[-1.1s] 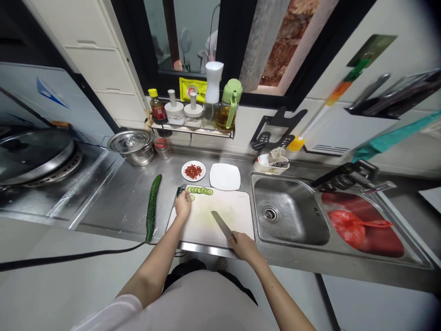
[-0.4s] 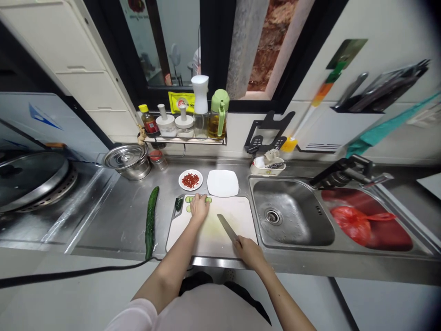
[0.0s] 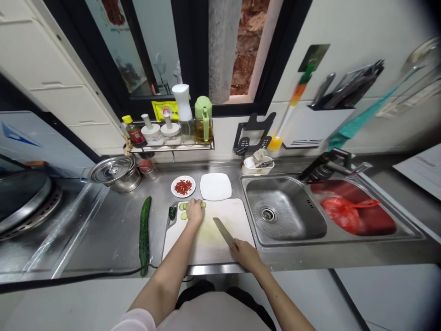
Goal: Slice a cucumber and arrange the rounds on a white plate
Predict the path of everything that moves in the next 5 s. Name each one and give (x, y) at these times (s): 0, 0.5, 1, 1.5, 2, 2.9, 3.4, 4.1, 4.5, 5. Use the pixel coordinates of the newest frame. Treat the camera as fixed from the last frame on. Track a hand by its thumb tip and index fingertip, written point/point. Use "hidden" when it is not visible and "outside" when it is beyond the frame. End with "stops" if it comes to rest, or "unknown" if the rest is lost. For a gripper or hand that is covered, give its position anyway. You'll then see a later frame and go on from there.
kitchen knife: (225, 233) (225, 232) (221, 232) (214, 237) (212, 237) stops
thick cucumber slice: (203, 205) (204, 209) (201, 224) stops
left hand: (202, 206)/(202, 203) (202, 209)/(203, 206) (195, 226)/(197, 221) (199, 228)/(198, 222) stops
right hand: (233, 245)/(233, 248) (234, 244)/(233, 248) (231, 244)/(231, 246) (225, 248)/(226, 249) (224, 247)/(225, 250) (225, 247)/(223, 247) stops

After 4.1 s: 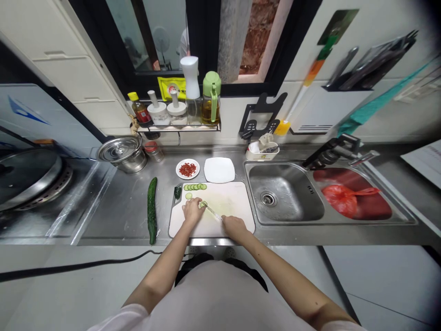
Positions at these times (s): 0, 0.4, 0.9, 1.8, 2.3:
kitchen knife: (214, 213) (214, 213) (214, 213) (229, 214) (227, 213)
thick cucumber slice: (203, 204) (203, 203) (203, 204) (205, 204) (194, 198)
left hand: (204, 205)/(202, 201) (203, 207)/(201, 202) (203, 207)/(200, 202) (203, 205)/(202, 202) (192, 198)/(192, 198)
right hand: (227, 222)/(224, 222) (226, 222)/(224, 223) (225, 222)/(224, 222) (238, 225)/(239, 227) (237, 223)/(237, 226)

